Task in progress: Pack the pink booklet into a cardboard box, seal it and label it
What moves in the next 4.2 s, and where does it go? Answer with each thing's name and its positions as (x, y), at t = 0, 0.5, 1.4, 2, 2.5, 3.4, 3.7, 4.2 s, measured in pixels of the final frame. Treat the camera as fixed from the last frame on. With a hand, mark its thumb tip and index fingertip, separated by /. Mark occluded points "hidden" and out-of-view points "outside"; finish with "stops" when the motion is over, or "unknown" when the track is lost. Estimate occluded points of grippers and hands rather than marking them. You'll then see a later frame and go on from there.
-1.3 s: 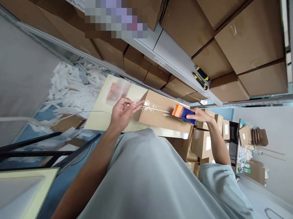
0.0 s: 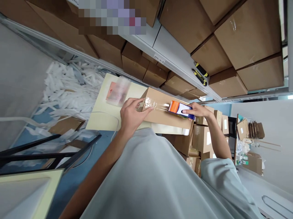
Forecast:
orange and blue tape dispenser: (181, 109) (180, 111) (202, 125) (194, 123) (189, 125) (178, 59) (180, 58) (180, 58)
long cardboard box: (164, 109) (164, 109) (162, 109) (160, 109) (158, 110) (170, 115) (170, 115) (170, 111)
right hand: (182, 115)/(187, 115) (183, 117)/(189, 119) (210, 129)/(208, 132) (203, 127)/(202, 127) (193, 129)/(196, 127) (188, 69)/(189, 65) (196, 77)/(197, 70) (188, 117)/(190, 113)

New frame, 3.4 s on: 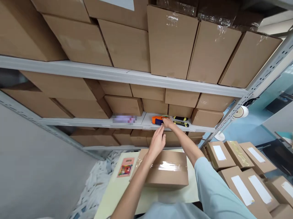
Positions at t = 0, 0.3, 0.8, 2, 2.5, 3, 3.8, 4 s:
long cardboard box: (164, 168) (164, 168) (163, 162) (159, 168) (166, 175) (166, 176) (166, 167) (163, 164)
left hand: (163, 134)/(165, 126) (145, 148)/(144, 140) (147, 162)/(142, 162) (126, 179)/(130, 173) (145, 189)/(141, 185) (143, 167)/(145, 168) (143, 178)/(137, 174) (137, 174)/(135, 175)
right hand: (161, 124)/(162, 121) (169, 126)/(169, 120) (181, 162)/(188, 156) (190, 182)/(192, 169) (193, 189)/(192, 186) (194, 172)/(192, 171) (193, 170)/(193, 170) (191, 165)/(193, 167)

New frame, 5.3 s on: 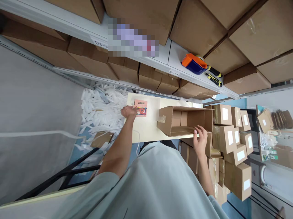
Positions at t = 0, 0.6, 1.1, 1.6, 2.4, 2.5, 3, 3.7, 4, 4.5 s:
long cardboard box: (185, 120) (235, 139) (235, 139) (235, 139) (235, 139) (235, 139) (235, 139) (235, 139) (220, 128) (205, 124)
pink booklet: (141, 108) (208, 98) (209, 120) (207, 124) (198, 121) (197, 120) (185, 122) (191, 124) (191, 124) hidden
translucent white wrapping sheet: (143, 111) (194, 124) (218, 116) (205, 121) (198, 119) (197, 118) (186, 122) (192, 123) (192, 123) hidden
left hand: (137, 108)/(134, 108) (212, 102)/(189, 93) (215, 121)/(197, 115) (214, 122)/(201, 116) (191, 115)/(187, 114) (190, 114)/(187, 114) (176, 121)/(176, 119) (181, 121)/(178, 113) (181, 131)/(174, 127) (179, 125)/(174, 105)
right hand: (195, 131)/(193, 128) (188, 132)/(181, 129) (237, 123)/(216, 109) (210, 126)/(208, 112) (209, 119)/(204, 115) (208, 119)/(203, 114) (193, 119)/(189, 119) (211, 121)/(208, 116) (210, 130)/(206, 127) (198, 124)/(201, 115)

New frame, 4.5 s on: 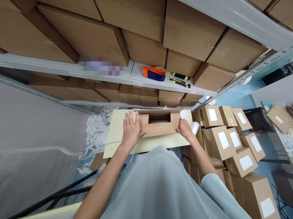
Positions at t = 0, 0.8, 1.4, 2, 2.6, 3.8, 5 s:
orange and blue tape dispenser: (154, 74) (154, 74) (154, 74) (149, 70) (150, 71) (146, 131) (172, 114)
left hand: (149, 131)/(137, 111) (144, 126)/(147, 124) (149, 122)/(151, 122) (145, 92)/(146, 90) (137, 106)/(140, 101) (122, 128)/(129, 128) (125, 124)/(126, 127)
right hand: (177, 129)/(179, 119) (175, 128)/(177, 120) (172, 123)/(174, 119) (150, 77)/(152, 70) (151, 78)/(154, 72) (146, 143)/(148, 132) (170, 116)/(177, 117)

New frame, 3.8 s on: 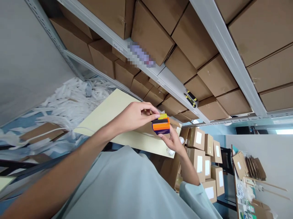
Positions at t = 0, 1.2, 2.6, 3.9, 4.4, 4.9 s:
orange and blue tape dispenser: (161, 125) (177, 122) (169, 125) hidden (184, 136) (177, 136)
long cardboard box: (149, 129) (149, 129) (149, 129) (149, 123) (150, 123) (154, 124)
left hand: (162, 114)/(159, 116) (138, 111)/(136, 113) (134, 110)/(132, 113) (138, 114)/(135, 113) (138, 115)/(136, 114) (140, 116)/(138, 115)
right hand: (158, 135)/(158, 127) (178, 123)/(181, 127) (169, 125)/(171, 127) unknown

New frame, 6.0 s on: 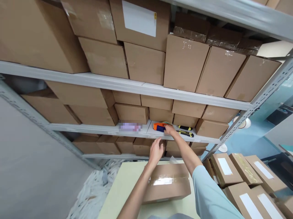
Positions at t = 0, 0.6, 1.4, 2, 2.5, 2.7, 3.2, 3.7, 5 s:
orange and blue tape dispenser: (161, 127) (163, 128) (163, 128) (163, 128) (163, 128) (163, 128) (160, 126) (160, 174) outside
long cardboard box: (166, 182) (169, 176) (170, 182) (152, 184) (145, 190) (142, 189) stops
left hand: (160, 144)/(162, 138) (159, 175)/(149, 171) (156, 177)/(150, 178) (128, 209)/(123, 197) (120, 207)/(113, 192) (140, 165)/(136, 153) (159, 158)/(158, 150) (158, 193)/(156, 187) outside
right hand: (165, 130)/(164, 127) (183, 174)/(190, 166) (192, 172)/(188, 168) (174, 211)/(177, 196) (171, 203)/(174, 191) (169, 150)/(169, 143) (162, 130)/(162, 126) (159, 189)/(158, 182) outside

